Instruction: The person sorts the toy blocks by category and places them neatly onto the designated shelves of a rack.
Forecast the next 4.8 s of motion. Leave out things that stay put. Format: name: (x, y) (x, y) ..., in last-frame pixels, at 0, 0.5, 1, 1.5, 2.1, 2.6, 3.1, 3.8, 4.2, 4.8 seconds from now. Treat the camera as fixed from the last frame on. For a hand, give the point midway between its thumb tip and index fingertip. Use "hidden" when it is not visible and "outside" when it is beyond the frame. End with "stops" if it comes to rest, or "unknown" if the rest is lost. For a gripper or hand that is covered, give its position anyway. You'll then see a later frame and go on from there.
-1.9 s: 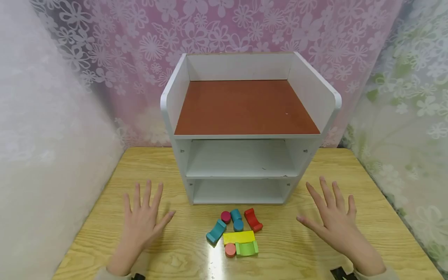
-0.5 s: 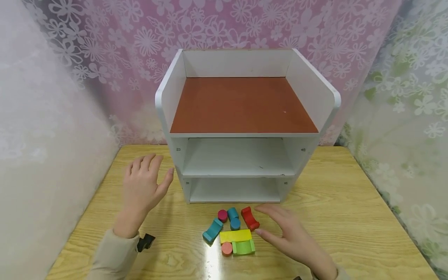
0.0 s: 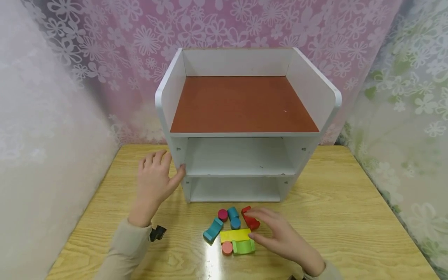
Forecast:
red arch block: (251, 220) (251, 220) (250, 219) (251, 219) (252, 215) (247, 215) (242, 209) (235, 166) (224, 131) (208, 114)
right hand: (250, 225) (252, 219) (256, 218) (254, 217) (255, 215) (250, 216) (244, 210) (240, 165) (227, 132) (211, 112)

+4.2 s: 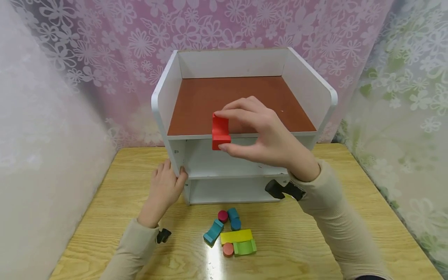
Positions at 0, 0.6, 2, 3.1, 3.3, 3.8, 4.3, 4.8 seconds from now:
red arch block: (221, 132) (204, 115) stops
right hand: (224, 133) (207, 113) (222, 137) (247, 197) (243, 205) (230, 218) (221, 227) (217, 230)

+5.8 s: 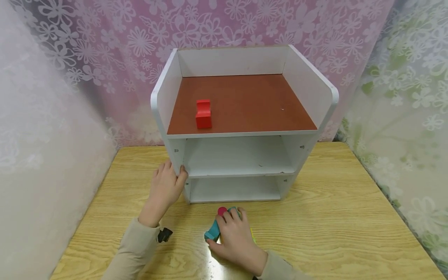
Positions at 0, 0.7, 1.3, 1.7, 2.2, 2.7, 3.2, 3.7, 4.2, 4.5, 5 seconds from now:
teal arch block: (213, 230) (214, 230) (218, 226) (223, 220) (224, 205) (230, 180) (236, 146) (236, 112) (242, 112) stops
right hand: (217, 230) (217, 227) (221, 222) (225, 218) (228, 203) (236, 177) (242, 142) (245, 111) stops

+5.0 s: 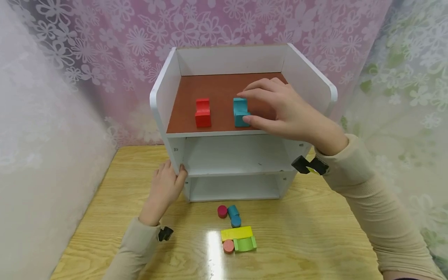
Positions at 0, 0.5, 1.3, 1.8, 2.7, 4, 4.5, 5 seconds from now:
right hand: (248, 110) (252, 129) (250, 195) (250, 222) (247, 241) (242, 245) (245, 242) (247, 241)

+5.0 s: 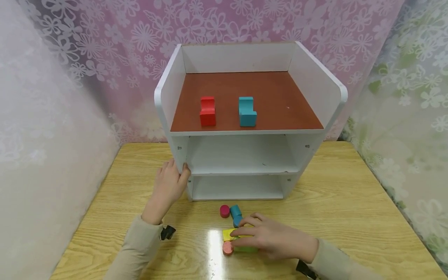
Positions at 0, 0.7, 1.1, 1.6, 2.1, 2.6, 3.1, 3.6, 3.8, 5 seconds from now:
lime green arch block: (245, 246) (251, 235) (260, 228) (265, 215) (276, 172) (284, 128) (287, 108) stops
right hand: (250, 242) (251, 239) (257, 228) (263, 216) (275, 174) (283, 130) (289, 109) (288, 111) (287, 111) (280, 120)

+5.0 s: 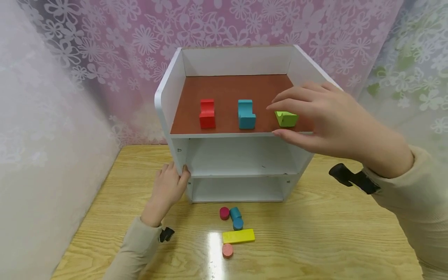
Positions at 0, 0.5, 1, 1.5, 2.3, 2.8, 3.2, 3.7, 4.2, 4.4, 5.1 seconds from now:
magenta cylinder block: (225, 213) (225, 213) (225, 213) (225, 213) (225, 213) (224, 213) (224, 214) (225, 215) (222, 214) (221, 213) (214, 187)
right hand: (276, 125) (264, 164) (252, 197) (244, 213) (228, 211) (226, 214) (226, 215) (226, 214) (223, 214) (222, 213) (216, 188)

